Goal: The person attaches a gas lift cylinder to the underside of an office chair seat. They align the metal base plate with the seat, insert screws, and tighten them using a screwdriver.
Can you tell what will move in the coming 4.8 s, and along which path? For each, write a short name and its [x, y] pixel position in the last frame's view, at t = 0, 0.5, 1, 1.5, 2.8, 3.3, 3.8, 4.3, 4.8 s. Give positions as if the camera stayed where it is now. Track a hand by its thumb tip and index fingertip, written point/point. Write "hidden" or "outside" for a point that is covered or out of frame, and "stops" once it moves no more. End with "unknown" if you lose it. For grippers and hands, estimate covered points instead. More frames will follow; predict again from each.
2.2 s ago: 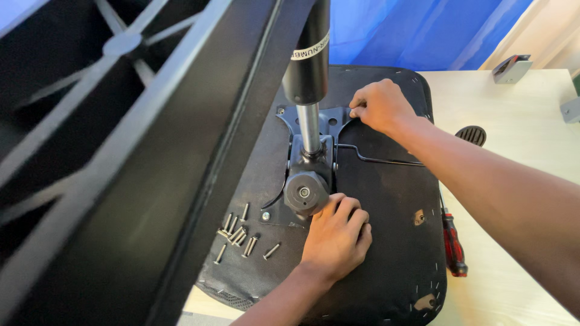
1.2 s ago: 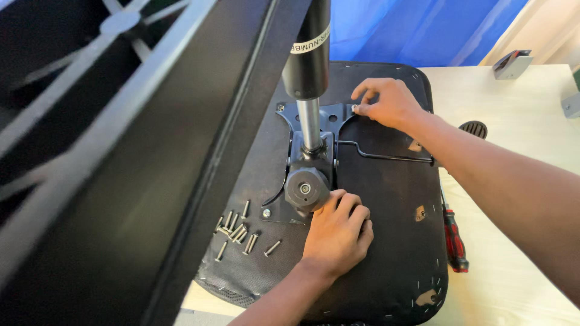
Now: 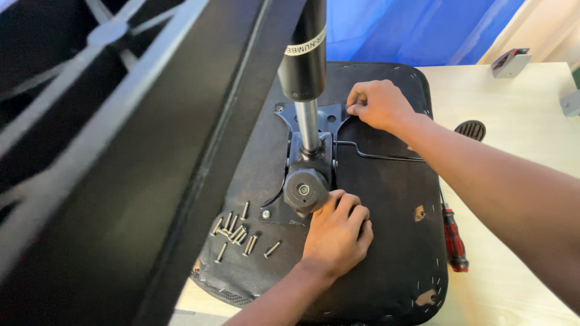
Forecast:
red and black screwdriver: [452, 235] [452, 235] [452, 235] [452, 235] [452, 235] [452, 235] [452, 227] [451, 220] [469, 221]
left hand: [368, 224]/[365, 218] [369, 225]/[365, 217] [368, 226]/[364, 218] [369, 226]/[366, 217] [358, 243]/[364, 222] [281, 248]/[290, 236] [260, 248]/[260, 233] [265, 241]/[259, 224] [269, 224]/[269, 216]
right hand: [351, 110]/[351, 105] [343, 102]/[358, 102] [354, 98]/[360, 95] [349, 106]/[361, 104] [372, 200]/[374, 203] [357, 210]/[364, 210] [429, 209]/[435, 194] [451, 226]/[457, 226] [471, 220]/[483, 221]

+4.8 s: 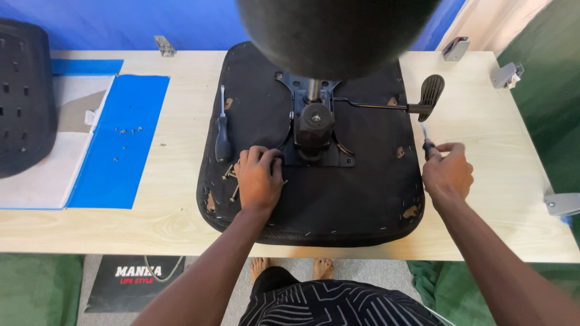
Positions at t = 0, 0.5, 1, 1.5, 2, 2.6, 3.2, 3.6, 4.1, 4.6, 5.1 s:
red and black screwdriver: [430, 149] [381, 138] [295, 123] [250, 104] [247, 101] [245, 100] [243, 106] [244, 107] [233, 103] stops
silver screw: hidden hidden [279, 159] [277, 160] [257, 150] stops
right hand: [432, 151]/[441, 154] [383, 148]/[395, 136] [302, 140]/[319, 106] [261, 122]/[272, 78] [260, 113]/[272, 81] [258, 113]/[266, 69] [254, 117]/[266, 88] [255, 118]/[273, 93] [249, 117]/[260, 85] [242, 127]/[249, 87] [246, 122]/[248, 80]

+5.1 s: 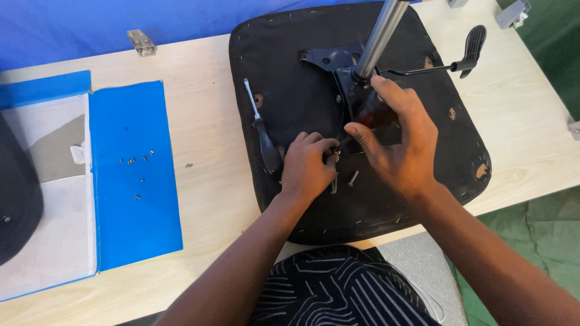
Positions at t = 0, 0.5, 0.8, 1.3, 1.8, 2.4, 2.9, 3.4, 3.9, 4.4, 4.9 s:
red and black screwdriver: [366, 116] [365, 115] [373, 112] [370, 110] [372, 108] [373, 108] [377, 110] [375, 114] [376, 110] [368, 112] [363, 111]
right hand: [348, 126]/[378, 79] [341, 127]/[372, 75] [356, 123]/[390, 75] [363, 119]/[384, 77] [360, 120]/[394, 85] [360, 121]/[395, 81] [356, 126]/[404, 80] [350, 128]/[394, 77] [356, 124]/[397, 73] [352, 124]/[385, 78] [348, 126]/[376, 75]

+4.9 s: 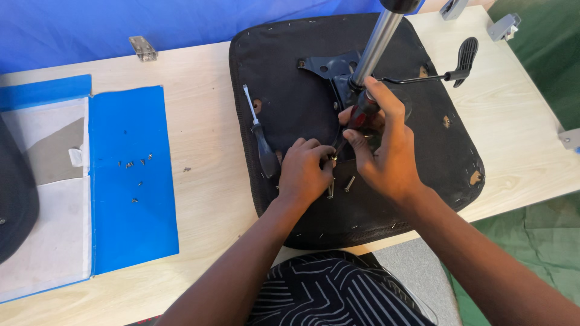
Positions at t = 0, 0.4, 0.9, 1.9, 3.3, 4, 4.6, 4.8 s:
red and black screwdriver: [358, 117] [361, 115] [361, 113] [352, 108] [360, 112] [358, 109] [370, 115] [368, 113]
right hand: [344, 131]/[369, 82] [339, 130]/[372, 82] [335, 130]/[372, 77] [336, 123]/[370, 77] [350, 122]/[377, 78] [346, 119]/[375, 70] [358, 132]/[391, 81] [348, 129]/[387, 77]

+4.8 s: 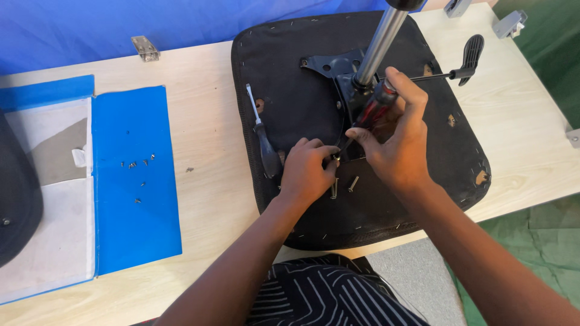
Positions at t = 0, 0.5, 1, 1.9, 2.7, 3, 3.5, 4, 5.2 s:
red and black screwdriver: [372, 110] [369, 108] [374, 111] [374, 114] [373, 113] [370, 115] [360, 109] [355, 103] [369, 109]
right hand: [352, 127]/[393, 74] [354, 123]/[389, 74] [362, 124]/[397, 83] [355, 128]/[403, 85] [361, 133]/[397, 88] [349, 130]/[390, 84] [345, 122]/[371, 77] [351, 120]/[364, 68] [349, 124]/[390, 75]

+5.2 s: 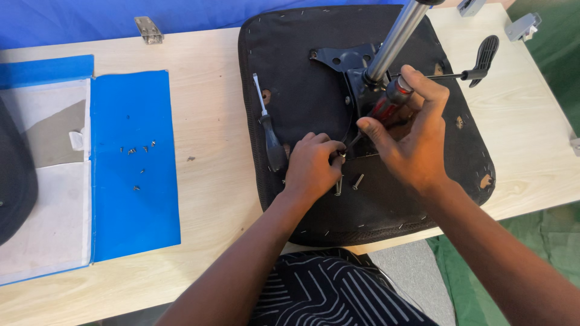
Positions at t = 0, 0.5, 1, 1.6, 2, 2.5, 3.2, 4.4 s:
left hand: [341, 159]/[343, 150] [340, 159]/[343, 148] [341, 159]/[343, 150] [340, 158]/[343, 148] [340, 160]/[343, 150] [341, 159]/[342, 150] [340, 157]/[343, 150] [389, 134]/[379, 111]
right hand: [362, 121]/[410, 72] [364, 123]/[414, 75] [378, 124]/[419, 82] [369, 127]/[405, 80] [365, 129]/[411, 81] [359, 127]/[391, 75] [362, 123]/[388, 71] [370, 126]/[415, 78]

